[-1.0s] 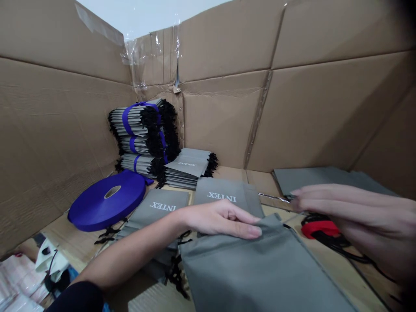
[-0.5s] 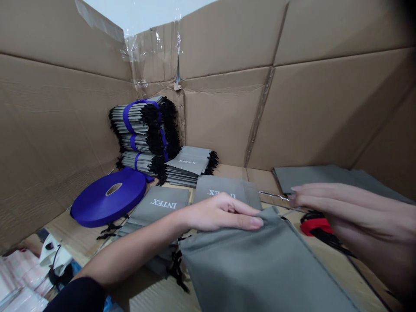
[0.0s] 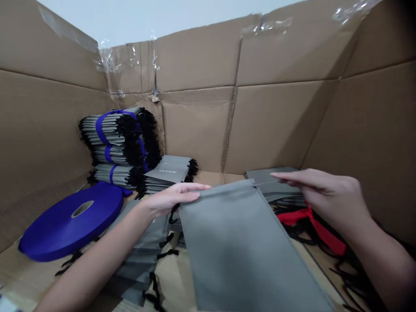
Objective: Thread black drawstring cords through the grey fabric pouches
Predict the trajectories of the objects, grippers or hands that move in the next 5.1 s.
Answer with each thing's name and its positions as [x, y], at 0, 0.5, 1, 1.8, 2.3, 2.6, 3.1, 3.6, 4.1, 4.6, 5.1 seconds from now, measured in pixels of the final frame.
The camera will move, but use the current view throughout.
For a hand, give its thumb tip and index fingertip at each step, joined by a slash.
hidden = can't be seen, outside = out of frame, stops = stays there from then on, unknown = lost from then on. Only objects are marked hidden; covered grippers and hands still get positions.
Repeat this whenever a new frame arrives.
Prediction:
grey fabric pouch: [244, 253] [240, 255] [245, 253] [224, 233] [208, 223] [212, 224] [214, 216] [215, 219] [220, 227] [222, 222] [224, 230]
black drawstring cord: [173, 212] [174, 217] [174, 224] [171, 219] [256, 255] [258, 257] [170, 196] [171, 196] [178, 193] [179, 191] [179, 197]
long metal threading needle: [265, 183] [270, 190] [272, 192] [252, 193] hidden hidden hidden hidden hidden hidden hidden
left hand: [203, 195]/[213, 189] [202, 200]/[206, 199] [206, 204]/[213, 203] [203, 193]/[207, 191] [198, 191]/[204, 190] [199, 192]/[205, 192] [188, 182]/[189, 185] [187, 180]/[186, 181] [188, 181]/[189, 183] [180, 179]/[184, 184] [190, 179]/[188, 185]
right hand: [295, 180]/[274, 180] [306, 183]/[287, 188] [296, 188]/[282, 192] [275, 194]/[252, 194] [244, 196]/[242, 202] [244, 195]/[247, 203] [255, 196]/[260, 199] [256, 197]/[262, 199] [255, 198]/[262, 200] [259, 197]/[265, 200] [260, 192]/[270, 198]

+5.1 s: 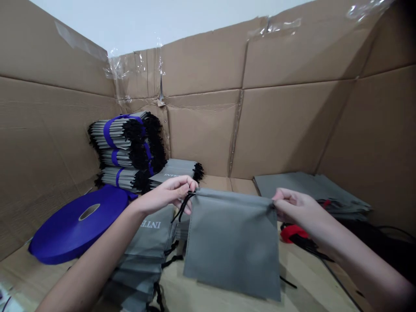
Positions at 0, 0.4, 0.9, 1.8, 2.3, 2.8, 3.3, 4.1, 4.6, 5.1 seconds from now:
grey fabric pouch: [233, 243] [224, 234] [218, 213] [229, 218] [231, 222] [238, 222] [244, 214] [246, 214] [246, 215] [251, 211]
black drawstring cord: [184, 205] [192, 176] [180, 171] [187, 188] [187, 190] [187, 189] [192, 190] [194, 190] [194, 194] [198, 180]
long metal threading needle: hidden [199, 176] [186, 171] hidden hidden [190, 179] [197, 180] [199, 183] [197, 186] [206, 170]
left hand: [196, 187]/[194, 192] [196, 179]/[195, 177] [183, 174]/[179, 180] [178, 184]/[183, 175] [181, 189]/[188, 170] [176, 181]/[179, 165] [189, 181]/[190, 183] [190, 173]/[185, 184] [194, 177]/[190, 185] [202, 188]/[196, 193]
right hand: [272, 200]/[283, 208] [267, 202]/[280, 208] [265, 203]/[273, 207] [274, 209]/[285, 217] [275, 210]/[286, 215] [288, 203]/[303, 208] [291, 203]/[306, 208] [298, 201]/[311, 206] [296, 203]/[308, 206] [305, 191]/[316, 196]

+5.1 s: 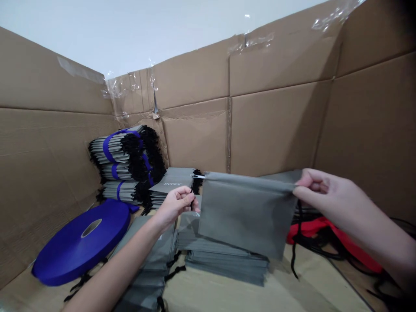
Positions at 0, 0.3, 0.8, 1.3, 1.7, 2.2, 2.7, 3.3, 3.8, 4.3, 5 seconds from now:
grey fabric pouch: [246, 213] [253, 216] [257, 217] [259, 213] [253, 238] [243, 234] [241, 234] [243, 237] [245, 238] [258, 238] [256, 260]
black drawstring cord: [192, 187] [191, 184] [187, 180] [206, 186] [186, 185] [189, 187] [190, 187] [190, 189] [194, 194] [196, 200] [171, 252]
long metal threading needle: [200, 177] [202, 182] [205, 179] [212, 169] [202, 179] [199, 180] [198, 183] [198, 184] [198, 191] [206, 198] [271, 196]
left hand: [196, 194]/[192, 200] [188, 188]/[187, 191] [177, 181]/[173, 184] [201, 207]/[196, 210] [154, 173]/[155, 180] [193, 189]/[191, 183] [192, 188]/[191, 184] [192, 188]/[192, 183] [195, 192]/[195, 185] [183, 185]/[192, 184] [210, 216]/[196, 237]
right hand: [292, 189]/[302, 193] [297, 189]/[306, 193] [301, 188]/[312, 194] [305, 184]/[316, 192] [289, 190]/[303, 196] [281, 193]/[296, 199] [280, 194]/[292, 199] [278, 194]/[290, 200] [279, 198]/[292, 204] [284, 194]/[297, 200] [270, 196]/[265, 196]

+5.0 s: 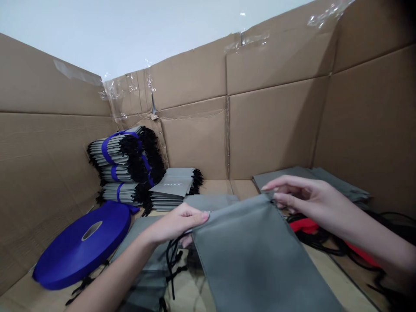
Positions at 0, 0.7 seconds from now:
black drawstring cord: [172, 253] [200, 267]
long metal threading needle: [270, 194] [280, 198]
left hand: [210, 215]/[196, 237] [220, 220]/[199, 232]
right hand: [269, 194]/[265, 194] [294, 192]/[288, 196]

